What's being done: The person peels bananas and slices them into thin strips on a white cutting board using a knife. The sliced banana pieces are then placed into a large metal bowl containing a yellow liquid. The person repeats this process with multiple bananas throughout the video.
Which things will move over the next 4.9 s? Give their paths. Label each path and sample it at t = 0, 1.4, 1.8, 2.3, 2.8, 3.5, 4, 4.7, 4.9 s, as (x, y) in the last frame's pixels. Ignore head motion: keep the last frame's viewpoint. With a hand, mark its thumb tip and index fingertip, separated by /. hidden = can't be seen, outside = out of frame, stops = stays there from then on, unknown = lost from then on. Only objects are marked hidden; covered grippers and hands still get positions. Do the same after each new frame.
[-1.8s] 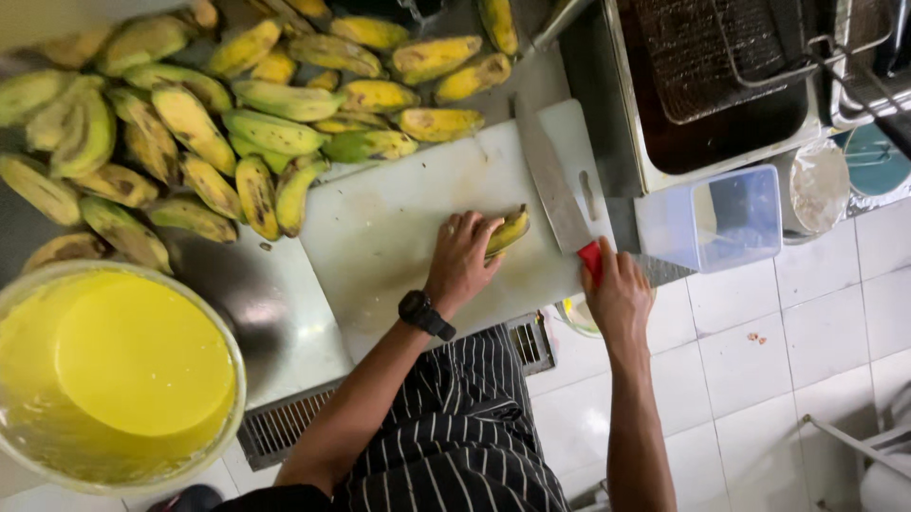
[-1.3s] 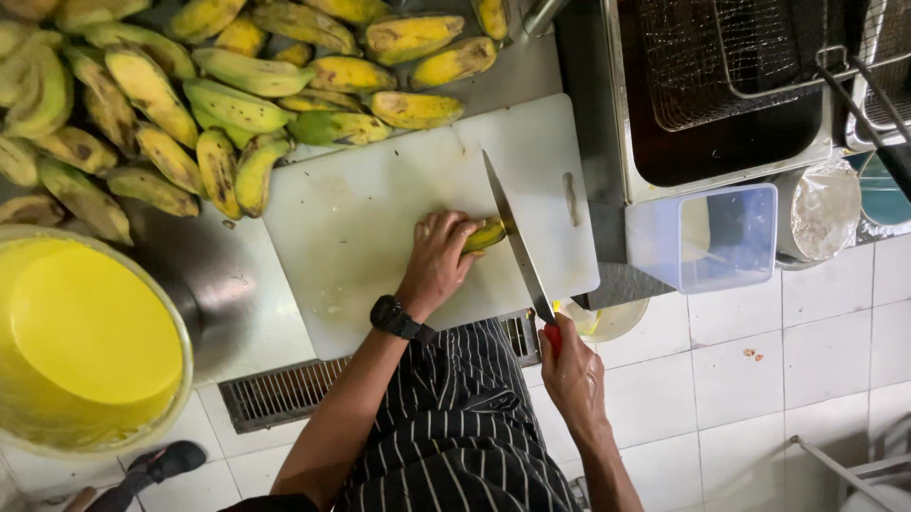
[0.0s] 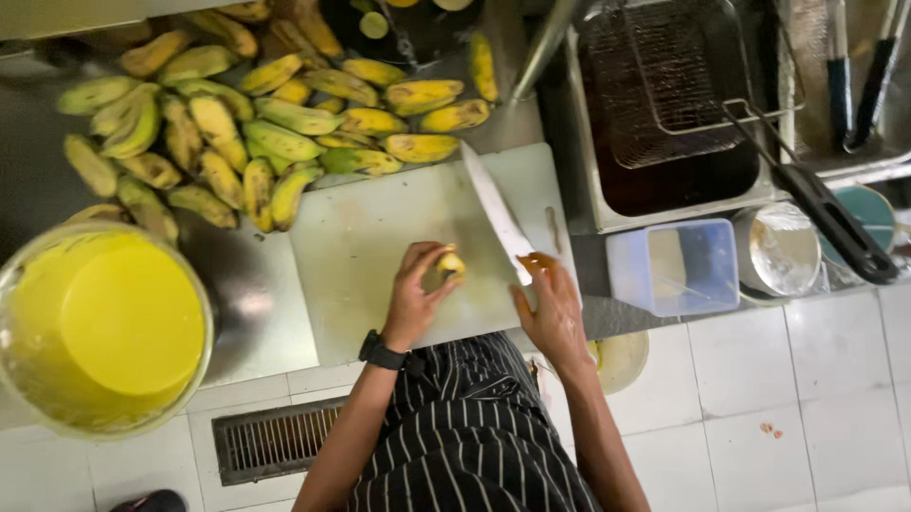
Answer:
red-handled chef's knife: (504, 228) (528, 247) stops
small yellow banana: (448, 265) (512, 288) (557, 313) (468, 356) (370, 332) (400, 295) (425, 308) (434, 303) (426, 292)
left hand: (463, 281)/(451, 245) (492, 254)/(518, 262) (551, 282)/(559, 284) (433, 363)/(461, 340) (342, 314)/(363, 297) (387, 276)/(404, 273) (432, 301)/(447, 297) (437, 296)/(439, 274) (433, 287)/(432, 270)
right hand: (516, 286)/(519, 261) (568, 468)/(566, 469) (648, 373)/(643, 373) (483, 331)/(481, 341) (411, 317)/(409, 318) (410, 326)/(432, 331) (442, 321)/(452, 335) (641, 354)/(669, 357) (584, 347)/(596, 328)

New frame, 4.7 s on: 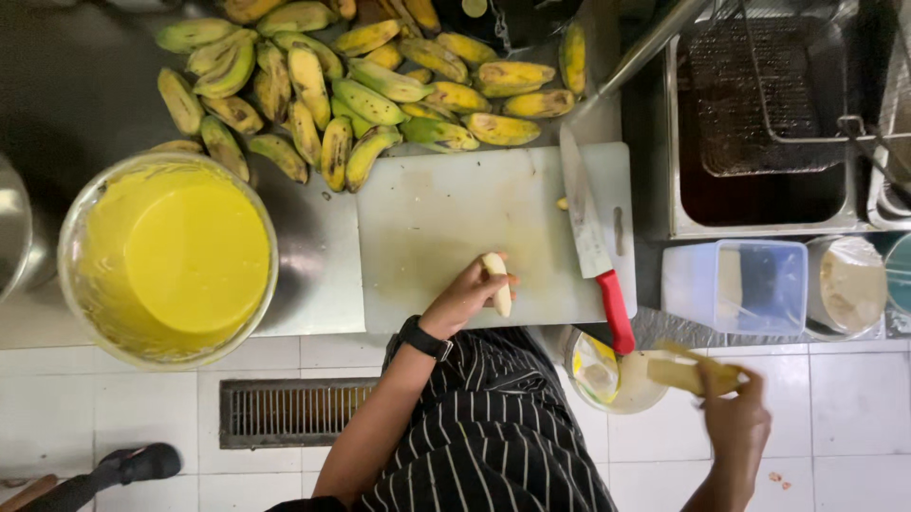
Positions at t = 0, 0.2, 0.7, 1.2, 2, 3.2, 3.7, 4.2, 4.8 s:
red-handled chef's knife: (592, 242) (592, 242) (623, 255) (564, 290) (542, 286) (523, 275) (583, 271) (580, 284) (559, 288)
small yellow banana: (498, 283) (494, 270) (508, 262) (524, 246) (521, 247) (504, 255) (505, 228) (522, 233) (525, 239)
left hand: (506, 276)/(505, 256) (505, 266)/(502, 250) (517, 259)/(504, 242) (532, 243)/(512, 215) (519, 245)/(508, 217) (512, 232)/(511, 231) (522, 228)/(515, 222) (552, 230)/(528, 223) (548, 232)/(531, 226)
right hand: (704, 365)/(730, 372) (645, 349)/(658, 332) (597, 333)/(632, 303) (573, 354)/(573, 344) (552, 356)/(562, 330) (525, 326)/(532, 323) (574, 332)/(585, 344) (579, 347)/(584, 339) (577, 362)/(582, 346)

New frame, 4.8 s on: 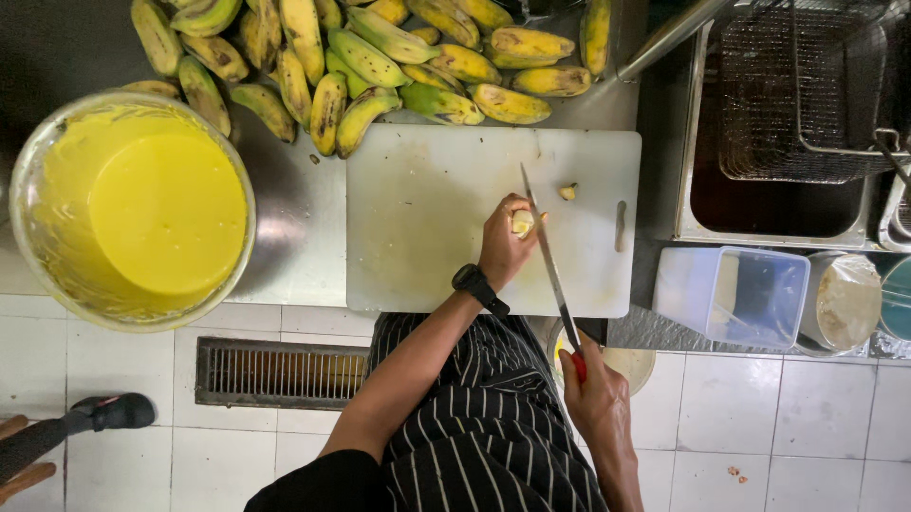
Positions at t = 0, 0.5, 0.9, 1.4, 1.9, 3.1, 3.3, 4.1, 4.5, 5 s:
red-handled chef's knife: (552, 277) (548, 282) (554, 280) (547, 282) (542, 280) (559, 256) (559, 263) (543, 233) (571, 241) (569, 236)
small yellow banana: (522, 223) (521, 224) (516, 218) (522, 232) (518, 230) (515, 217) (517, 214) (240, 233) (158, 195) (151, 221)
left hand: (548, 218)/(531, 210) (543, 221)/(532, 213) (520, 225)/(523, 204) (525, 222)/(523, 199) (520, 218)/(512, 198) (526, 236)/(511, 203) (516, 230)/(514, 202) (223, 252)/(207, 229) (157, 213)/(125, 205) (148, 231)/(139, 223)
right hand: (563, 357)/(570, 340) (560, 364)/(571, 348) (561, 362)/(567, 350) (554, 360)/(564, 343) (548, 356)/(559, 343) (548, 315)/(554, 322) (552, 332)/(557, 327) (538, 304)/(545, 306) (559, 309)/(566, 319) (555, 300)/(563, 312)

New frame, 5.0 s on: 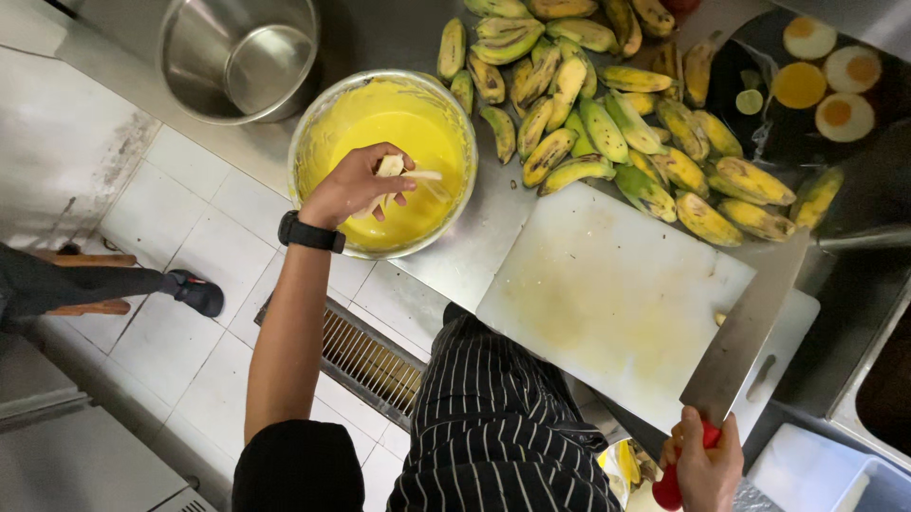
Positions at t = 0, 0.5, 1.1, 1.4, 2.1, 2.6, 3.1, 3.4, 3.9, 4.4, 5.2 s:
red-handled chef's knife: (732, 358) (681, 321) (633, 302) (643, 316) (780, 432) (728, 417) (727, 400) (689, 389) (669, 378) (696, 375) (670, 323)
small yellow banana: (394, 175) (371, 133) (390, 129) (399, 132) (402, 146) stops
small yellow banana: (707, 219) (707, 219) (707, 219) (707, 219) (707, 219) (689, 209) (720, 297) (651, 344) (656, 346) (650, 340) (642, 341)
left hand: (415, 184)/(411, 175) (363, 122)/(371, 102) (369, 122)/(380, 105) (376, 117)/(383, 100) (597, 225)/(607, 222) (739, 222)/(775, 216) (733, 312)/(752, 290) (658, 366)/(668, 322) (656, 359)/(659, 337) (643, 345)/(659, 323) (633, 354)/(654, 325)
right hand: (689, 408)/(692, 423) (638, 372)/(643, 389) (583, 346)/(587, 365) (587, 358)/(588, 371) (676, 431)/(679, 428) (711, 484)/(714, 484) (710, 466)/(709, 470) (688, 463)/(688, 456) (670, 453)/(672, 458) (687, 438)/(689, 447) (667, 369)/(672, 375)

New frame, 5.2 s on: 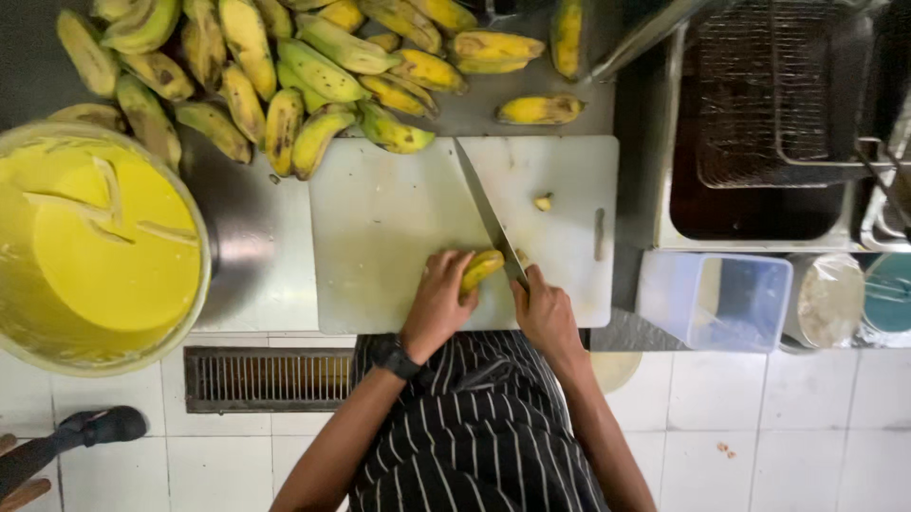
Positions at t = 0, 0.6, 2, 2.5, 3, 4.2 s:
red-handled chef's knife: (498, 235) (514, 244) stops
small yellow banana: (480, 269) (502, 303) (482, 274) (467, 289) (402, 263) (488, 319)
left hand: (472, 290)/(474, 253) (505, 288)/(515, 286) (473, 273)/(473, 248) (439, 263)/(455, 246) (399, 241)/(399, 222) (494, 298)/(494, 293)
right hand: (510, 285)/(520, 284) (512, 283)/(511, 273) (484, 284)/(498, 255) (509, 270)/(502, 267) (578, 317)/(593, 320) (516, 314)/(516, 313)

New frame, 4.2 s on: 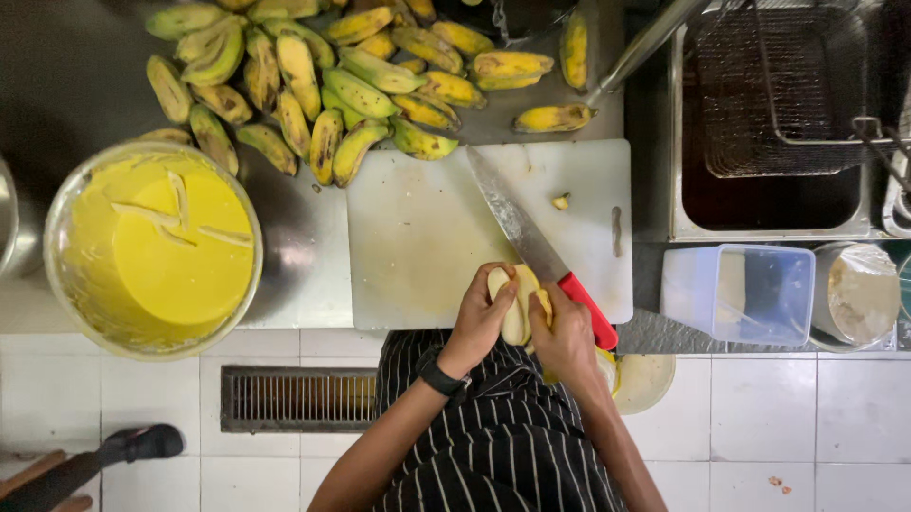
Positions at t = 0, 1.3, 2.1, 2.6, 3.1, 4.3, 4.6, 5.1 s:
red-handled chef's knife: (538, 249) (562, 263) (507, 267) (505, 264) (498, 231) (500, 264) (496, 265) (490, 259)
small yellow banana: (508, 304) (525, 226) (495, 252) (494, 258) (492, 246) (479, 251) stops
left hand: (513, 281)/(513, 277) (536, 233)/(518, 212) (493, 250)/(478, 225) (488, 247)/(481, 221) (490, 246)/(481, 220) (476, 254)/(467, 231) (478, 254)/(472, 236) (480, 251)/(471, 246)
right hand: (535, 297)/(535, 298) (562, 321)/(574, 316) (533, 336)/(528, 301) (523, 329)/(521, 307) (507, 287)/(506, 291) (508, 323)/(512, 321) stops

